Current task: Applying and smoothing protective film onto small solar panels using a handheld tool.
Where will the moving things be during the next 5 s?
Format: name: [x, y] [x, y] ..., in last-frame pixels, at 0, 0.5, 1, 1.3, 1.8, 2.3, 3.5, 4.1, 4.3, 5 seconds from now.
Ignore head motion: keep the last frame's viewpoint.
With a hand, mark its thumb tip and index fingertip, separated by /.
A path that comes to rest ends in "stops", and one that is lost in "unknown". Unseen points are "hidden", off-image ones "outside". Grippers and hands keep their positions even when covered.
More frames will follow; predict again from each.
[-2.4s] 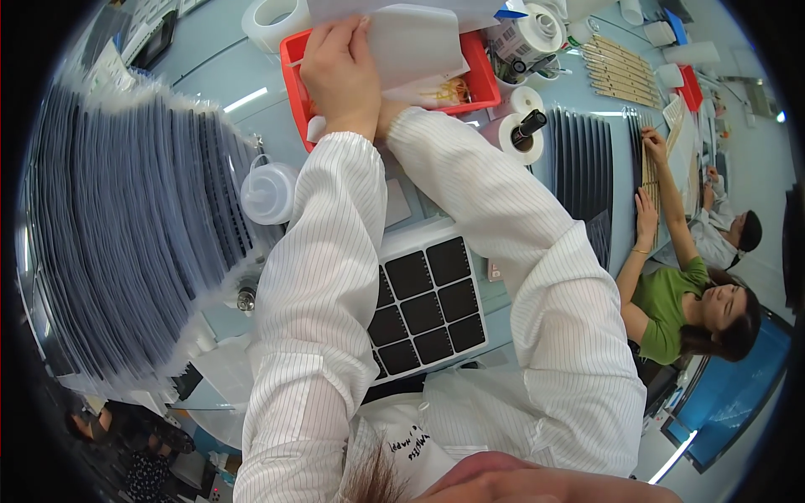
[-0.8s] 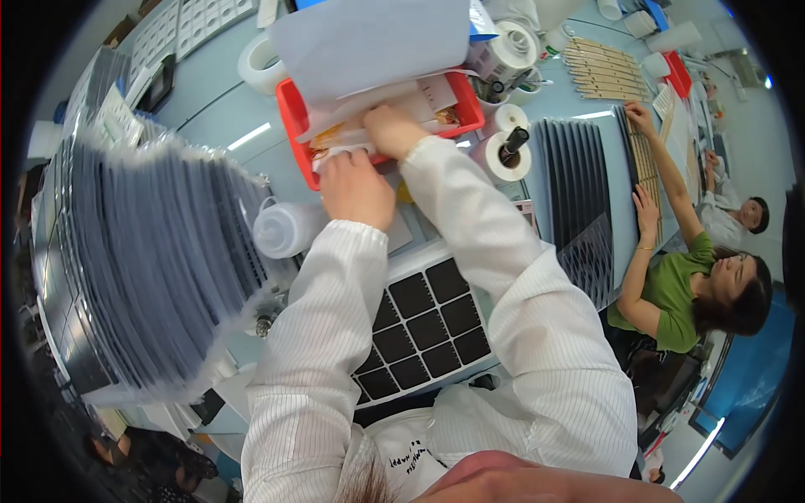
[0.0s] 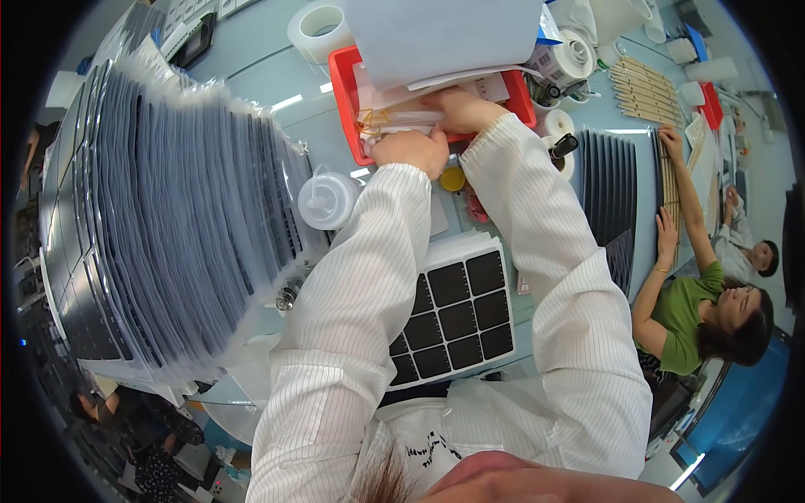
bunch of white paper sheets: [440, 48] [457, 45] [460, 38] [458, 37] [447, 61] [451, 120] [451, 120] [451, 120] [451, 120] hidden
crumpled white cloth: [405, 123] [393, 110] [396, 101] [394, 101] [406, 122] hidden hidden hidden hidden hidden
translucent protective film sheet: [253, 367] [253, 367] [253, 367] [253, 367] [253, 367] [253, 367] [253, 367] [253, 367] [268, 381] [278, 359]
left hand: [435, 126]/[408, 150] [426, 122]/[404, 117] [432, 114]/[413, 118] [445, 112]/[428, 117] [451, 132]/[436, 114] [474, 215]/[457, 192] [326, 437]/[326, 428] [256, 422]/[249, 420] [251, 408]/[251, 403] [229, 378]/[220, 354]
right hand: [434, 125]/[419, 103] [446, 85]/[444, 79] [452, 75]/[445, 72] [454, 71]/[448, 64] [438, 107]/[427, 99] [453, 172]/[459, 150] [366, 417]/[351, 415] [325, 381]/[311, 370] [327, 376]/[313, 363] [319, 371]/[325, 325]

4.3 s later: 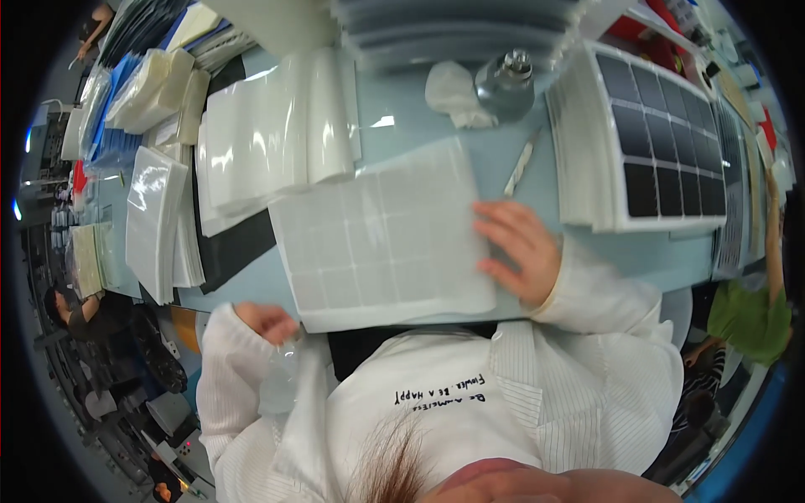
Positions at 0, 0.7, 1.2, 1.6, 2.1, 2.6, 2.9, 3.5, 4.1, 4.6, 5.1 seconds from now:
translucent protective film sheet: [384, 239] [386, 239] [389, 242] [374, 254] [386, 300] [414, 275] [426, 258] [432, 236] [462, 269] [450, 269] [450, 269]
small solar panel with 15 black cells: [384, 243] [388, 242] [391, 243] [381, 244] [385, 285] [397, 264] [370, 277] [290, 284] [254, 260] [264, 266] [269, 299]
left hand: [284, 332]/[285, 327] [272, 258]/[269, 225] [268, 230]/[278, 217] [266, 242]/[278, 219] [283, 307]/[292, 305] [306, 290]/[336, 287] [302, 325]/[307, 307] [222, 340]/[209, 293] [201, 321]/[189, 282] [207, 326]/[198, 290] [211, 341]/[199, 304]
right hand: [484, 266]/[481, 225] [474, 252]/[494, 187] [473, 254]/[478, 214] [473, 282]/[474, 234] [480, 325]/[478, 270] [506, 283]/[504, 239] [517, 268]/[519, 222] [502, 255]/[540, 193] [540, 282]/[567, 266] [387, 378]/[379, 350] [341, 347]/[338, 351]

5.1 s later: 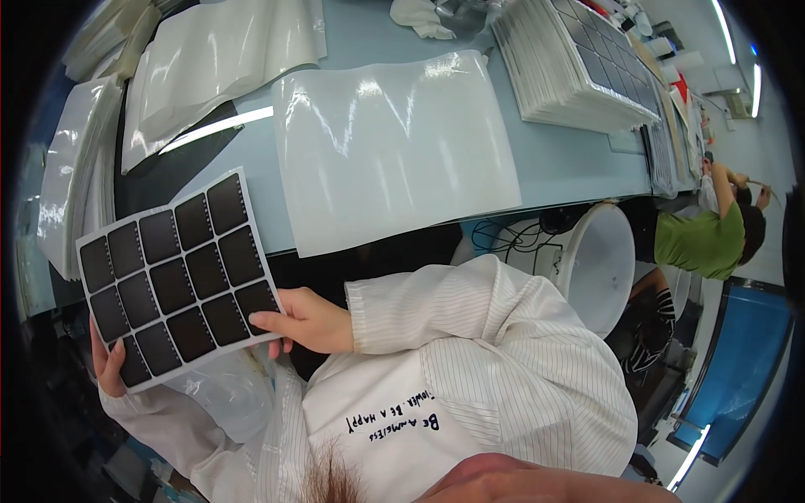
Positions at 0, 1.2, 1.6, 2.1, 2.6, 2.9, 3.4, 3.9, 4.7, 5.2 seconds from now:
translucent protective film sheet: [396, 151] [396, 151] [396, 151] [396, 151] [396, 151] [396, 151] [365, 185] [363, 191] [373, 177] [373, 177]
small solar panel with 15 black cells: [172, 285] [376, 164] [376, 160] [391, 151] [381, 150] [378, 155] [369, 180] [363, 183] [373, 166] [372, 161]
left hand: [115, 347]/[101, 302] [283, 263]/[248, 194] [303, 281]/[267, 212] [294, 246]/[278, 204] [284, 256]/[280, 229] [286, 267]/[280, 240] [291, 299]/[285, 274] [281, 272]/[280, 236] [277, 238]/[264, 193] [277, 233]/[257, 200]
right hand: [254, 318]/[253, 328] [482, 191]/[499, 143] [486, 185]/[497, 146] [493, 188]/[493, 153] [488, 182]/[489, 153] [483, 188]/[486, 152] [478, 210]/[483, 164] [471, 211]/[480, 166] [476, 208]/[486, 168] [476, 204]/[487, 168]

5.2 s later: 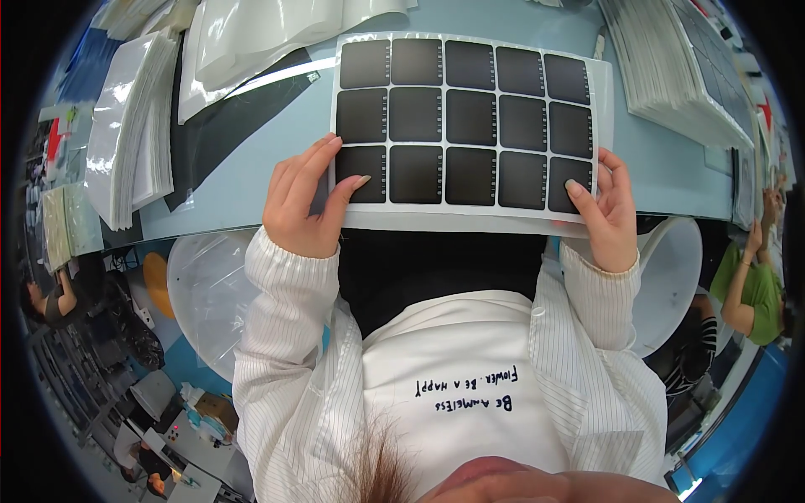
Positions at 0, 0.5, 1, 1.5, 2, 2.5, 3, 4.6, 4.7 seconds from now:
translucent protective film sheet: [470, 135] [474, 129] [469, 149] [467, 146] [463, 144] [463, 142] [465, 143] [457, 149] [460, 148]
small solar panel with 15 black cells: [470, 117] [475, 118] [475, 137] [477, 136] [472, 132] [469, 131] [469, 133] [451, 136] [452, 135]
left hand: [353, 179]/[334, 141] [347, 231]/[360, 227] [361, 258]/[372, 254] [364, 259]/[373, 254] [362, 255]/[367, 253] [360, 255]/[368, 251] [359, 256]/[367, 246] [339, 256]/[353, 253] [335, 254]/[349, 251]

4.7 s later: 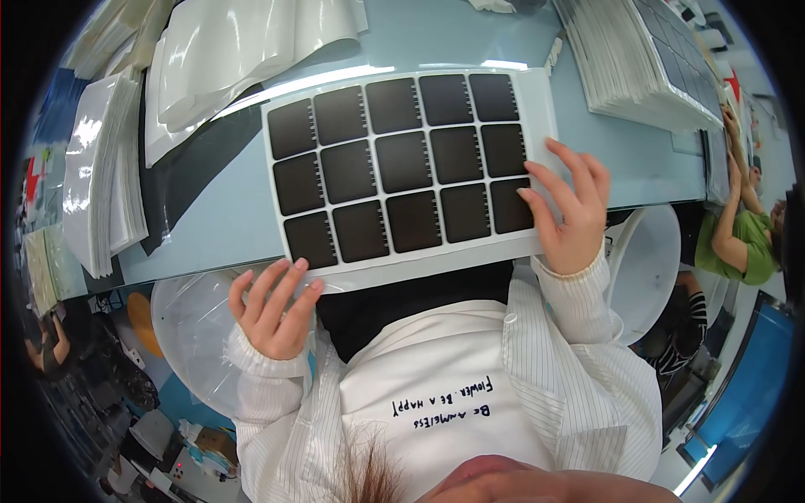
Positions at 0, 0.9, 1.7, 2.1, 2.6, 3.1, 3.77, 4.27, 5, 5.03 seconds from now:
translucent protective film sheet: [414, 172] [412, 160] [457, 163] stops
small solar panel with 15 black cells: [405, 161] [388, 148] [417, 152] stops
small knife with white-wrapped handle: [553, 53] [553, 53] [553, 53] [553, 53] [572, 64] [616, 103] [500, 85] [484, 97] stops
left hand: [304, 290]/[317, 286] [300, 285]/[298, 264] [255, 257]/[271, 216] [470, 133]/[517, 97] [472, 142]/[512, 100] [474, 121]/[507, 88] [471, 127]/[489, 75] [473, 127]/[487, 75] [468, 123]/[483, 74] [467, 123]/[482, 74]
right hand: [536, 192]/[539, 166] [528, 252]/[547, 179] [567, 195]/[559, 180] [598, 150]/[604, 121] [577, 91]/[577, 75] [633, 123]/[630, 95] [521, 100]/[523, 74] [507, 118]/[509, 90] stops

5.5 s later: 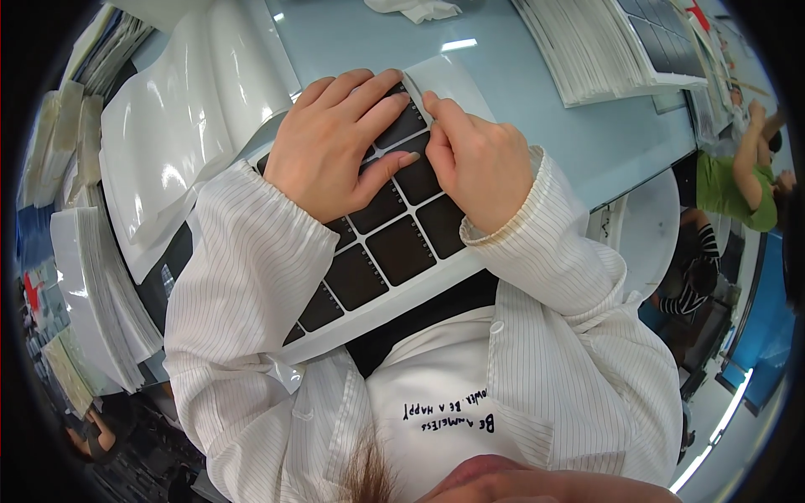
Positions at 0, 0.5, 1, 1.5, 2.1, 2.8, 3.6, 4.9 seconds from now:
translucent protective film sheet: [392, 211] [392, 211] [392, 211] [392, 211] [392, 211] [392, 211] [392, 211] [343, 206]
small solar panel with 15 black cells: [342, 226] [342, 226] [342, 226] [342, 226] [342, 226] [342, 226] [342, 226] [314, 204]
small knife with white-wrapped handle: [421, 102] [427, 114] [441, 132] [457, 155] [476, 189] [492, 228] [511, 273] [531, 189]
right hand: [440, 129]/[431, 107] [447, 142]/[437, 117] [463, 164]/[452, 139] [477, 183]/[466, 159] [495, 215]/[482, 189] [507, 248]/[496, 222] [524, 296]/[514, 269] [504, 206]/[527, 203]

